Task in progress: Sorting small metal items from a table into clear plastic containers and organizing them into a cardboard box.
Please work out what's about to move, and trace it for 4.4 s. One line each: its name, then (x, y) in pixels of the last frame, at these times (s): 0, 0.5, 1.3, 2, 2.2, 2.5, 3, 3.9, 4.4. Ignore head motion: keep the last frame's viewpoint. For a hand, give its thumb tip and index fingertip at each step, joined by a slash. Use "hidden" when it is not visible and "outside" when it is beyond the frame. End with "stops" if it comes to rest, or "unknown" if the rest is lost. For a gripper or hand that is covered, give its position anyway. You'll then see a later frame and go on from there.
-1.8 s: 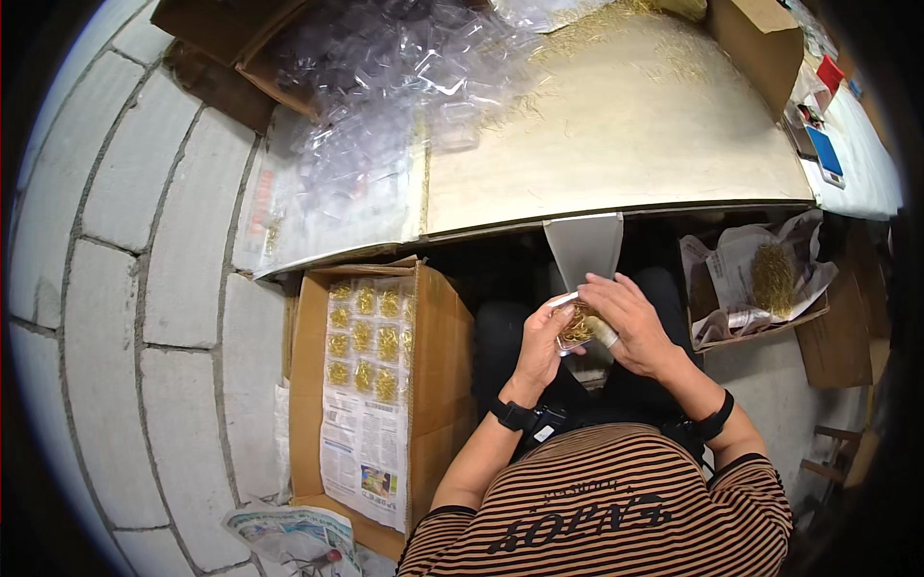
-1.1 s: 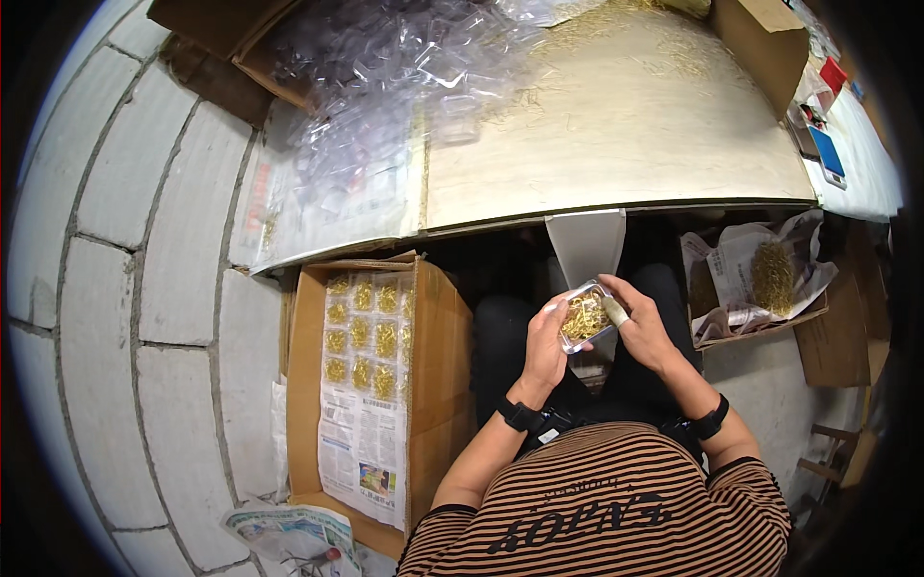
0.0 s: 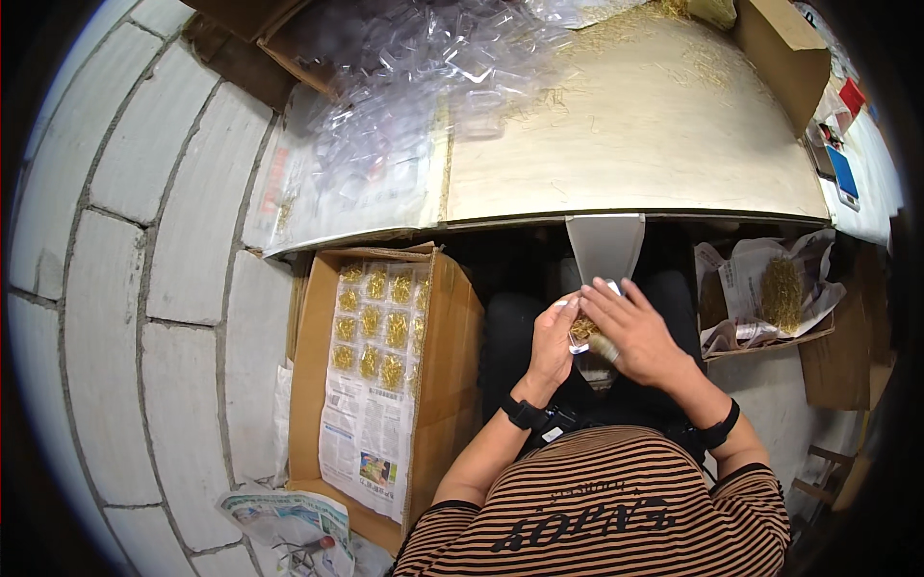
clear plastic pin container: (583, 323) (585, 312) (582, 313) (591, 314) (594, 310) (533, 311) (384, 423) (404, 420) (404, 420)
left hand: (570, 298)/(585, 289) (556, 294)/(580, 289) (574, 306)/(580, 289) (562, 297)/(588, 286) (559, 292)/(585, 281) (503, 298)/(523, 291) (365, 417)/(374, 409) (380, 341)/(373, 325) (513, 113)/(513, 99)
right hand: (597, 342)/(588, 298) (615, 327)/(607, 291) (596, 340)/(585, 305) (591, 333)/(591, 277) (601, 326)/(593, 275) (630, 290)/(626, 252) (600, 305)/(573, 282) (622, 89)/(614, 76) (605, 61)/(604, 44)

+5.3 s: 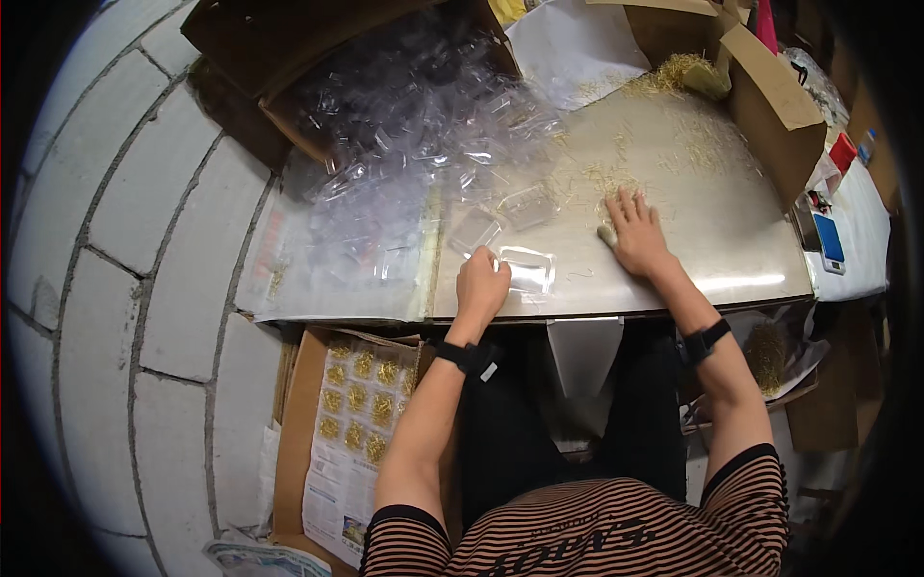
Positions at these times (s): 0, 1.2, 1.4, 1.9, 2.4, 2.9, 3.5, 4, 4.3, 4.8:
clear plastic pin container: (524, 271) (587, 408) (585, 405) (573, 414) (565, 424) (586, 423) (580, 411) (585, 415) (586, 414) (539, 415)
left hand: (505, 266)/(488, 266) (565, 382)/(589, 380) (563, 379)/(586, 378) (553, 390)/(572, 391) (554, 399)/(572, 399) (569, 396)/(591, 402) (565, 397)/(579, 390) (574, 400)/(584, 393) (575, 397)/(585, 392) (524, 403)/(537, 398)
right hand: (603, 228)/(612, 197) (646, 367)/(641, 339) (645, 367)/(639, 337) (597, 421)/(585, 395) (585, 431)/(572, 411) (593, 395)/(588, 393) (618, 380)/(608, 377) (597, 393)/(596, 391) (608, 390)/(609, 386) (649, 317)/(652, 297)

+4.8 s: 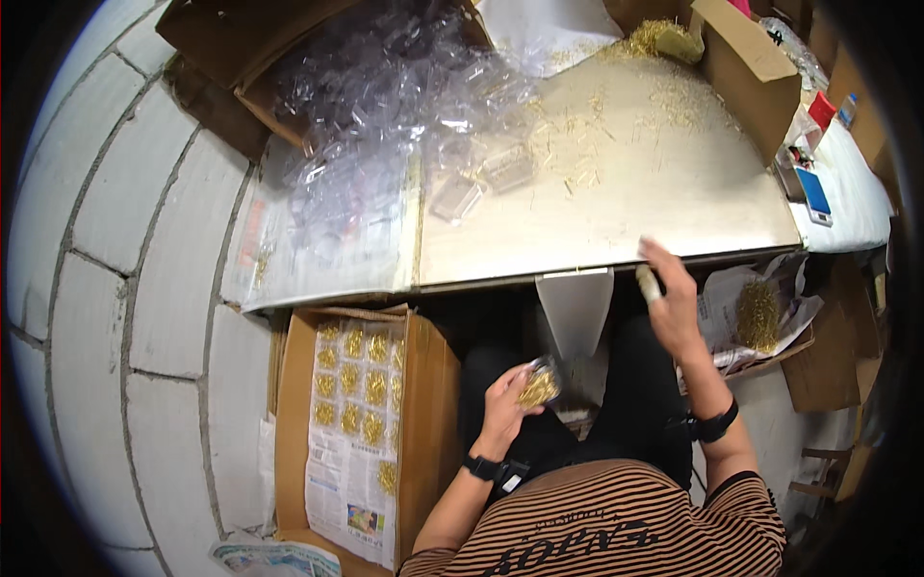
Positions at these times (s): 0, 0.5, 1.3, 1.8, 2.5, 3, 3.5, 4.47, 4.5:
clear plastic pin container: (539, 385) (552, 384) (583, 372) (574, 397) (583, 374) (572, 376) stops
left hand: (523, 373)/(535, 367) (535, 365)/(551, 367) (566, 351)/(582, 349) (558, 366)/(578, 376) (564, 348)/(583, 349) (547, 348)/(568, 347) stops
right hand: (643, 274)/(644, 253) (569, 200)/(565, 173) (617, 349)/(593, 322) (607, 376)/(600, 357) (578, 390)/(579, 343) (588, 389)/(569, 356) (620, 344)/(613, 329) (594, 362)/(596, 365) (592, 363)/(595, 366)

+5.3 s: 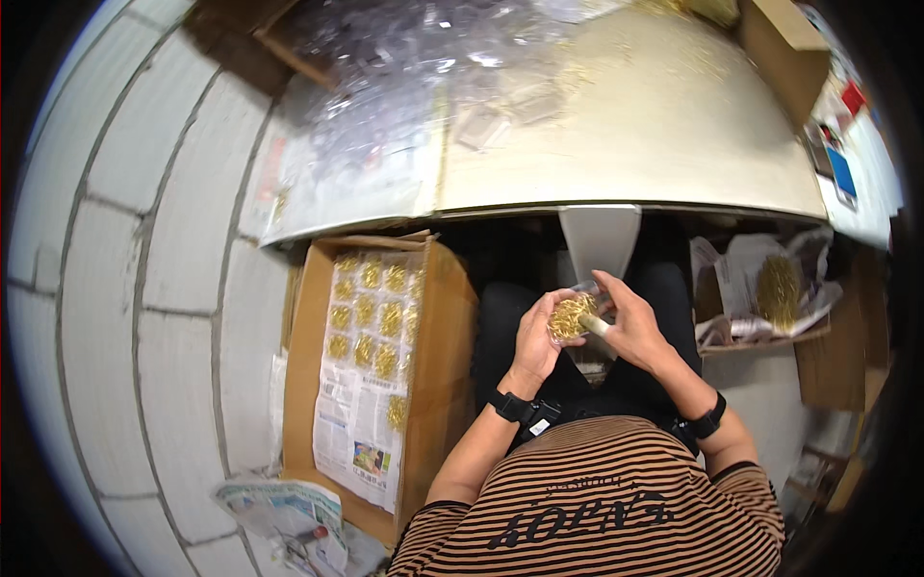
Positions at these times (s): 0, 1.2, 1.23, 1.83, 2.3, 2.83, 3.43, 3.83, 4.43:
clear plastic pin container: (572, 316) (381, 398) stops
clear plastic pin container: (534, 102) (534, 102) (534, 102) (548, 121) (555, 142) (543, 130) (528, 121) (569, 259) (600, 335)
left hand: (546, 294)/(573, 293) (346, 349)/(341, 337) (355, 327)/(353, 317) (537, 126)/(531, 109) (535, 142)/(537, 135) (536, 152)/(543, 139) (516, 124)/(511, 100) (550, 252)/(552, 226) (581, 290)/(602, 295)
right hand: (586, 326)/(599, 273) (683, 199)/(681, 179) (699, 173)/(699, 153) (642, 94)/(662, 83) (608, 131)/(607, 113) (558, 138)/(555, 131) (541, 125)/(542, 120) (581, 233)/(586, 223) (594, 182)/(581, 153)

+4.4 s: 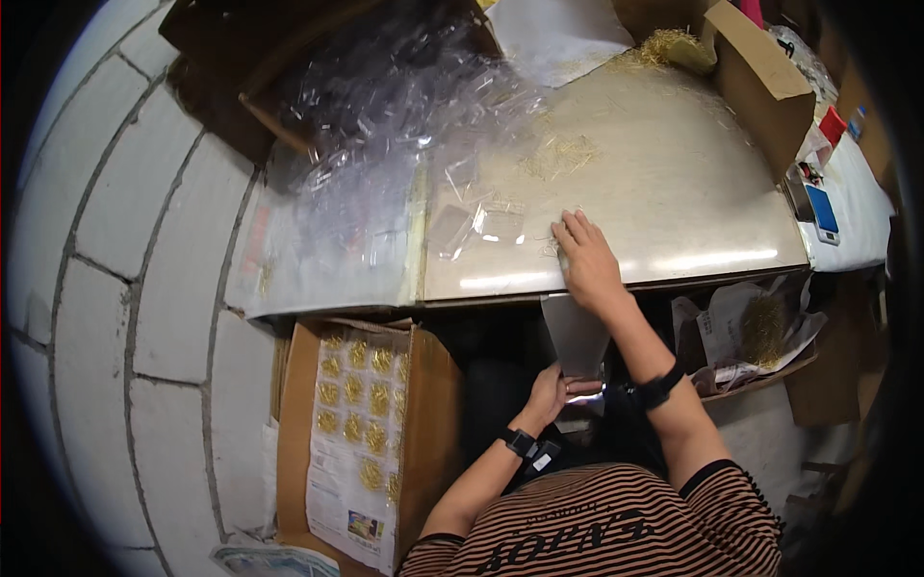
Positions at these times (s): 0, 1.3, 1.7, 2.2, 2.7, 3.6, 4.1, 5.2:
left hand: (561, 356)/(582, 358) (564, 375)/(572, 373) (562, 378)/(570, 372) (562, 370)/(569, 369) (556, 369)/(572, 372) (551, 374)/(573, 380) (558, 362)/(577, 369) (560, 363)/(572, 357)
right hand: (569, 253)/(555, 224) (537, 319)/(517, 298) (577, 180)/(567, 156) (596, 217)/(597, 183) (578, 234)/(572, 219) (626, 392)/(614, 377) (592, 400)/(584, 374) (579, 397)/(574, 351)

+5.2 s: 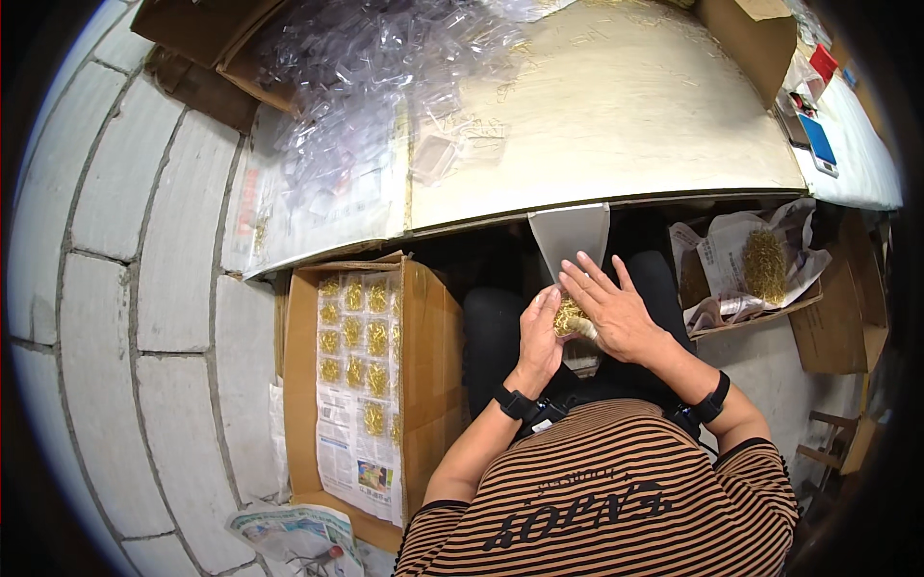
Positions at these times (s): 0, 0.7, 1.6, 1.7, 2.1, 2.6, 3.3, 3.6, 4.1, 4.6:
clear plastic pin container: (573, 319) (567, 295) (573, 293) (572, 294) (570, 297) (563, 311) (565, 312) (573, 309) (569, 308) (562, 321)
left hand: (555, 290)/(567, 284) (536, 285)/(558, 277) (563, 306)/(562, 276) (562, 305)/(561, 276) (550, 296)/(561, 277) (537, 289)/(560, 285) (538, 290)/(556, 284) (528, 285)/(569, 285) (537, 299)/(543, 300) (535, 302)/(546, 298)
right hand: (577, 324)/(567, 275) (588, 324)/(597, 249) (575, 299)/(577, 275) (572, 301)/(574, 274) (582, 302)/(590, 248) (574, 318)/(566, 291) (573, 327)/(563, 290) (598, 293)/(596, 276) (595, 292)/(589, 286) (580, 304)/(574, 303)

